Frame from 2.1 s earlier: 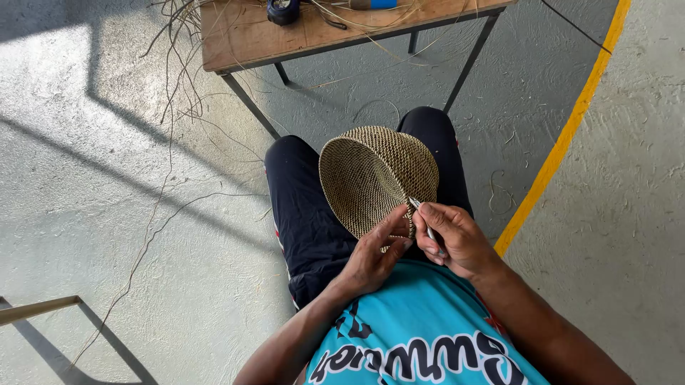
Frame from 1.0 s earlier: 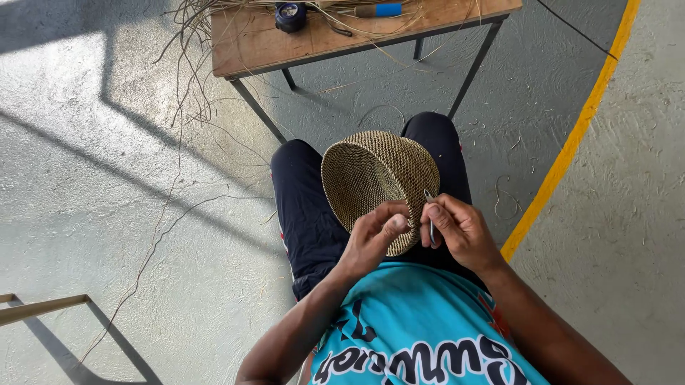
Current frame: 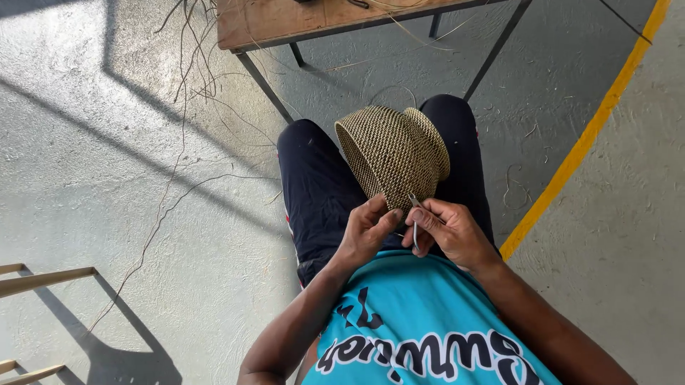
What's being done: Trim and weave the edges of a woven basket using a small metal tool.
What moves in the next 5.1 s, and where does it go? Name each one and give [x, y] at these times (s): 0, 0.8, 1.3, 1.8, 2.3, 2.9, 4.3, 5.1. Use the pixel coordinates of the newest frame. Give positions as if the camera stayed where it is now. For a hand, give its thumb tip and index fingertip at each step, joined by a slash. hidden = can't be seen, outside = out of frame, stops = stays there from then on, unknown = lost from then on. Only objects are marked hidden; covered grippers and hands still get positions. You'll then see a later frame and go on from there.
left hand: [398, 213]/[401, 214] [399, 213]/[392, 222] [397, 211]/[393, 220] [398, 212]/[393, 221] [398, 211]/[399, 218] [401, 216]/[404, 192] [408, 227]/[411, 208] [407, 229]/[410, 210]
right hand: [419, 211]/[410, 224] [421, 209]/[413, 226] [422, 215]/[412, 227] [425, 208]/[416, 228] [414, 214]/[407, 227] [421, 211]/[413, 232] [432, 201]/[421, 221] [424, 202]/[416, 224]

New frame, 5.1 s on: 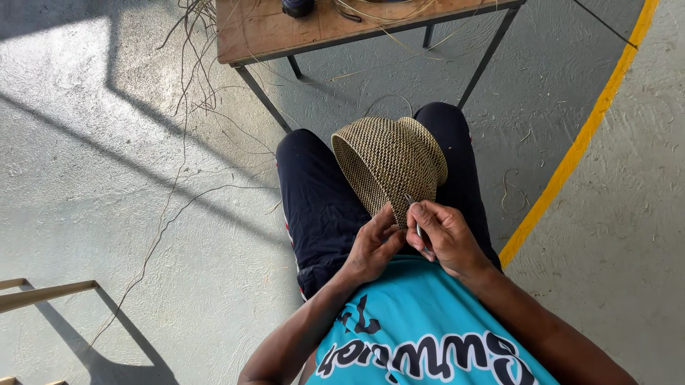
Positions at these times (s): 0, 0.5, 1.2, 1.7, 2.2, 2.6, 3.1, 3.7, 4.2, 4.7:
woven basket: [390, 167] [391, 171] [395, 164] [394, 165] [396, 182] [406, 191] [382, 172] [356, 169] [346, 166] [360, 168]
small metal clipper tool: [415, 217] [424, 217] [410, 231] [412, 227] [442, 212] [390, 162] [440, 182] [483, 170] [449, 165] [449, 167]
left hand: [403, 234]/[406, 215] [395, 213]/[395, 224] [398, 218]/[398, 230] [399, 219]/[400, 227] [397, 219]/[390, 226] [410, 235]/[406, 240] [363, 191]/[373, 182] [285, 173]/[301, 158] [270, 172]/[286, 160] [291, 179]/[304, 167]
right hand: [419, 207]/[411, 228] [421, 209]/[418, 224] [411, 220]/[408, 237] [412, 216]/[410, 238] [442, 202]/[434, 221] [387, 146]/[382, 165] [449, 173]/[433, 185] [472, 174]/[462, 175] [431, 174]/[428, 169] [428, 171]/[431, 166]

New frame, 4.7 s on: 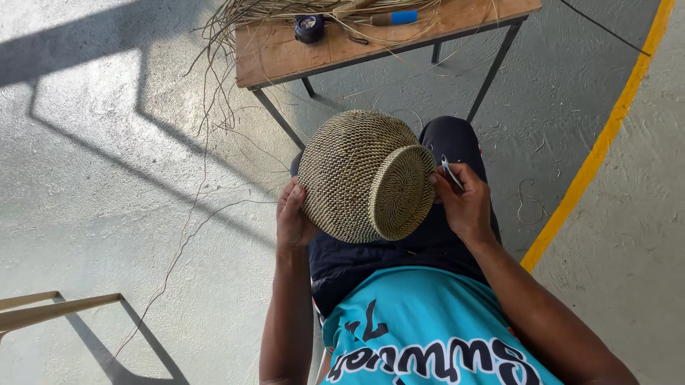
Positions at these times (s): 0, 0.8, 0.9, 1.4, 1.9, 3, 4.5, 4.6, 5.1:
woven basket: [365, 176] [357, 179] [339, 167] [385, 182] [390, 177] [374, 179] [373, 188] stops
small metal clipper tool: [452, 173] [494, 174] [502, 173] [467, 175] [464, 180] [445, 156] [436, 220] [436, 219] [443, 215]
left hand: [299, 188]/[311, 176] [364, 237]/[357, 213] [375, 234]/[371, 210] [400, 254]/[405, 237] [328, 195]/[303, 167] [322, 173]/[318, 151] [349, 189]/[369, 172] stops
right hand: [431, 178]/[434, 173] [480, 173]/[475, 174] [487, 170]/[483, 173] [446, 185]/[454, 177] [442, 188]/[452, 183] [428, 155]/[433, 148] [434, 207]/[429, 226] [437, 204]/[430, 224] [440, 203]/[441, 227]

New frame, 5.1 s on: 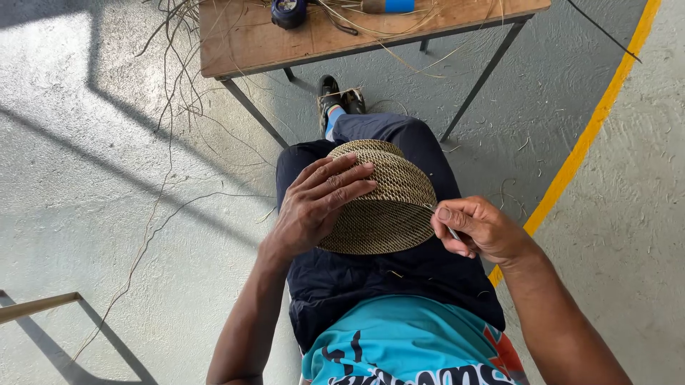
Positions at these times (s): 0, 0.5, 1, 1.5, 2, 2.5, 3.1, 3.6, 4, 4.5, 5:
woven basket: [377, 198] [376, 201] [370, 198] [362, 165] [369, 172] [369, 179] [372, 184] stops
small metal clipper tool: [446, 224] [446, 201] [433, 226] [409, 233] [382, 242] [401, 227] [406, 238] [405, 236] [401, 240] stops
left hand: [346, 199]/[373, 182] [336, 180]/[356, 162] [395, 181]/[402, 190] [345, 176]/[355, 177] [355, 189]/[365, 191] [361, 197]/[366, 193] [366, 219]/[371, 211] [365, 224]/[370, 216] stops
right hand: [444, 211]/[443, 236] [425, 212]/[439, 189] [418, 226]/[434, 209] [409, 227]/[399, 233] [381, 227]/[374, 242] [401, 217]/[392, 232] [408, 219]/[399, 241] stops

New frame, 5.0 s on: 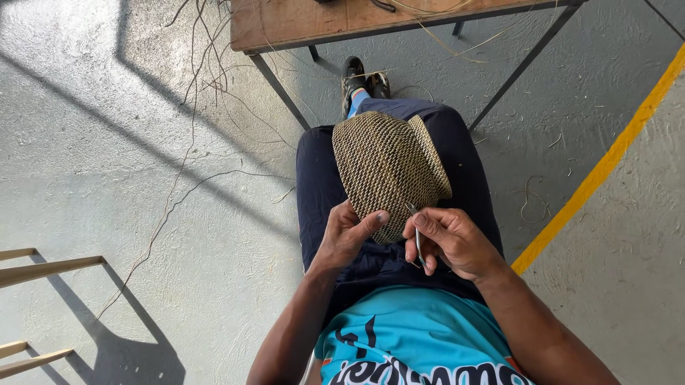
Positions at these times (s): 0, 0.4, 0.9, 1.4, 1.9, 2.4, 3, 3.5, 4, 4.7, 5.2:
woven basket: [390, 173] [391, 173] [390, 173] [385, 175] [396, 173] [393, 163] [405, 165] [401, 158] stops
small metal clipper tool: [416, 233] [422, 228] [422, 230] [438, 220] [478, 182] [461, 193] [472, 192] [461, 201] [474, 192] [417, 228] [418, 224]
left hand: [385, 217]/[389, 209] [385, 218]/[388, 212] [384, 218]/[388, 211] [377, 215]/[382, 208] [388, 225]/[392, 218] [390, 232]/[384, 231] [397, 250]/[388, 227] [407, 185]/[401, 183] [378, 172]/[395, 192] [394, 197]/[404, 217] [393, 201]/[404, 219]
right hand: [422, 215]/[411, 236] [423, 215]/[415, 240] [418, 216]/[415, 240] [440, 213]/[430, 226] [457, 186]/[453, 184] [443, 196]/[442, 191] [451, 192]/[450, 187] [443, 199]/[445, 187] [454, 191]/[458, 180] [423, 213]/[411, 225] [421, 213]/[414, 233]

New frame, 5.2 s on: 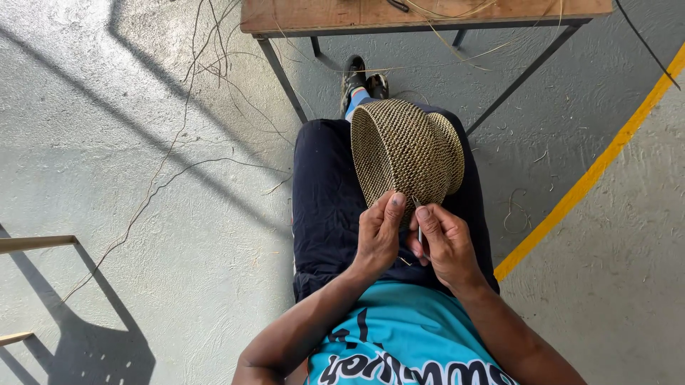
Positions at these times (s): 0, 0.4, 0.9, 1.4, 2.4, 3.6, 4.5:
woven basket: [407, 155] [407, 160] [409, 164] stops
small metal clipper tool: [420, 221] [429, 223] [437, 220] [439, 221] [437, 221] [439, 223] [448, 225]
left hand: [397, 197]/[405, 217] [399, 198]/[403, 219] [402, 200]/[413, 197] [400, 203]/[407, 212] [398, 202]/[409, 205] [400, 210]/[406, 219] [398, 215]/[405, 222]
right hand: [424, 211]/[414, 230] [435, 211]/[422, 228] [445, 207]/[432, 220] [447, 206]/[431, 220] [437, 212]/[427, 226] [444, 210]/[431, 226] [454, 205]/[440, 225]

